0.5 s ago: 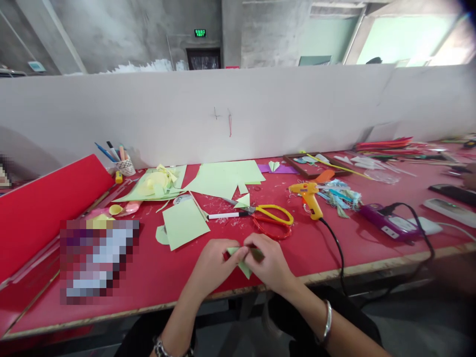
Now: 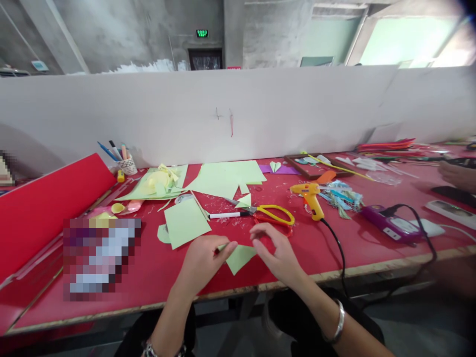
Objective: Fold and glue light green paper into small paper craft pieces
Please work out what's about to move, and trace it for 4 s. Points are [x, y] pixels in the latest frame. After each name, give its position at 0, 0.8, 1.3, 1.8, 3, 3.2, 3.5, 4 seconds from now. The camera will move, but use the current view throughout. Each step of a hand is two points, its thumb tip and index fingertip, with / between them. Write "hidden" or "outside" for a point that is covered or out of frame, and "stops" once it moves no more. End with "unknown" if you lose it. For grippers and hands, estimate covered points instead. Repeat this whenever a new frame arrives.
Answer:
light green folded paper piece: [239, 258] [244, 263] [244, 256] [236, 252] [233, 248] [237, 246] [238, 245] [240, 251]
left hand: [234, 241]/[224, 258] [228, 250]/[228, 254] [240, 250]/[235, 260] [226, 244]/[222, 260] [234, 244]/[233, 258] [235, 242]/[228, 256] [242, 245]/[227, 256] [233, 241]/[224, 253]
right hand: [257, 239]/[253, 241] [242, 251]/[244, 259] [251, 250]/[246, 253] [259, 245]/[255, 250] [237, 262]/[238, 249] [239, 261]/[242, 250] [241, 256]/[243, 242] [260, 248]/[246, 247]

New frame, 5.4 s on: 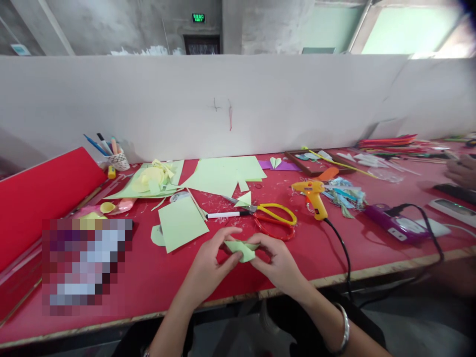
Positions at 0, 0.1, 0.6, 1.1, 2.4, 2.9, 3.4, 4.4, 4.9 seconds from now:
light green folded paper piece: [242, 250] [246, 247] [247, 237] [246, 238] [244, 241] [239, 239] [242, 238] [250, 242] [248, 244]
left hand: [240, 250]/[240, 232] [243, 249]/[238, 224] [245, 243]/[237, 225] [243, 243]/[232, 221] [241, 243]/[240, 242] [243, 243]/[233, 224] [240, 243]/[231, 219] [220, 236]/[224, 230] [133, 237]/[114, 223]
right hand: [249, 254]/[246, 251] [250, 252]/[248, 240] [248, 241]/[247, 238] [248, 242]/[246, 243] [255, 242]/[252, 237] [249, 241]/[250, 245] [249, 243]/[250, 236] [252, 241]/[255, 243] [249, 244]/[253, 244]

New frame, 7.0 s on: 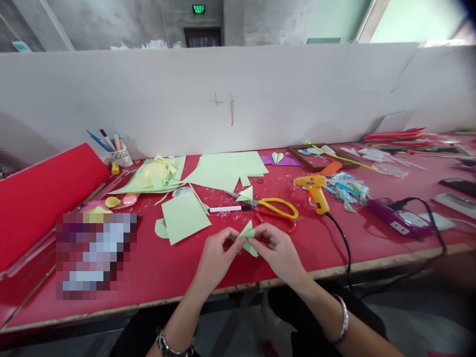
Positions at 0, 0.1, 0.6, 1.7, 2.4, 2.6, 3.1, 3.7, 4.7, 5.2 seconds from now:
light green folded paper piece: [248, 238] [249, 238] [250, 239] [239, 238] [243, 248] [244, 246] [247, 241] [245, 243] [247, 258] [244, 261]
left hand: [246, 239]/[244, 244] [247, 239]/[244, 247] [248, 239]/[245, 255] [245, 248]/[245, 254] [236, 254]/[242, 265] [237, 253]/[239, 265] [241, 247]/[242, 249] [246, 241]/[245, 239] [247, 242]/[245, 253] [248, 246]/[243, 257]
right hand: [250, 239]/[250, 238] [250, 237]/[252, 230] [250, 235]/[256, 248] [245, 251]/[241, 245] [249, 257]/[241, 252] [250, 252]/[241, 239] [251, 248]/[246, 243] [247, 244]/[243, 246] [245, 250]/[249, 258] [242, 255]/[247, 268]

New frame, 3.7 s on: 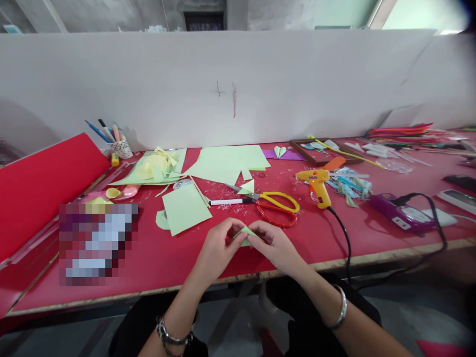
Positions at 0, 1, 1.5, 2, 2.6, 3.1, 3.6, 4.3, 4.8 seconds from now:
light green folded paper piece: [245, 235] [248, 249] [244, 253] [243, 233] [245, 230] [244, 230] [248, 236] [247, 238] [238, 239]
left hand: [247, 232]/[246, 231] [248, 234]/[246, 244] [249, 237]/[244, 248] [238, 222]/[237, 232] [243, 229]/[250, 224] [243, 231]/[245, 230] [243, 237]/[241, 234] [244, 229]/[243, 247] [239, 226]/[243, 234]
right hand: [247, 236]/[244, 237] [246, 241]/[250, 249] [243, 246]/[247, 258] [249, 237]/[248, 230] [250, 237]/[245, 228] [249, 233]/[247, 234] [248, 241]/[243, 239] [252, 234]/[248, 234] [246, 246]/[240, 236]

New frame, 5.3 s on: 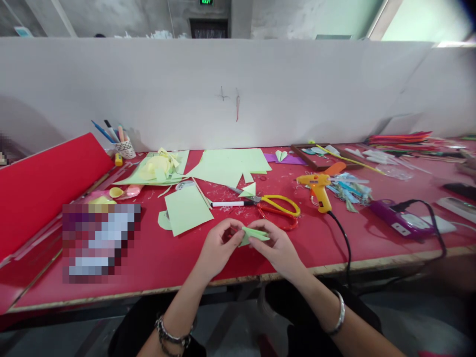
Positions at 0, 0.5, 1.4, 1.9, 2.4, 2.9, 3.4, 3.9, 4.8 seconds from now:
left hand: [245, 231]/[245, 232] [244, 237]/[245, 235] [248, 236]/[242, 241] [248, 236]/[245, 230] [250, 233]/[241, 250] [147, 214]/[140, 198] [121, 219]/[124, 204] [241, 237]/[240, 250] [259, 242]/[253, 262]
right hand: [250, 237]/[249, 230] [252, 237]/[247, 235] [255, 230]/[256, 236] [252, 231]/[257, 228] [252, 230]/[253, 241] [249, 232]/[253, 246] [249, 233]/[253, 247] [247, 232]/[251, 246] [253, 234]/[258, 257]

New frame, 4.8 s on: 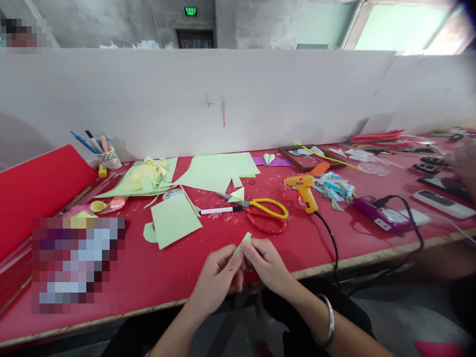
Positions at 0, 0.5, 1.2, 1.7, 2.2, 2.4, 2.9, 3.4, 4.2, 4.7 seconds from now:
light green folded paper piece: [244, 243] [243, 239] [233, 218] stops
light green folded paper triangle: [238, 194] [238, 194] [238, 194] [238, 194] [238, 194] [234, 200] [240, 196] [235, 243] [236, 243] [233, 252]
left hand: [245, 250]/[241, 271] [243, 247]/[239, 270] [241, 250]/[240, 271] [236, 252]/[235, 271] [234, 252]/[233, 271] [233, 251]/[232, 269] [228, 249]/[229, 248] [239, 251]/[234, 239] [234, 250]/[233, 258] [234, 251]/[236, 261]
right hand: [239, 242]/[245, 266] [244, 239]/[251, 260] [259, 230]/[258, 233] [255, 233]/[256, 236] [244, 206]/[242, 198] [234, 202]/[234, 194] [237, 197]/[234, 202] [242, 247]/[236, 255] [239, 245]/[238, 245] [243, 255]/[234, 252]

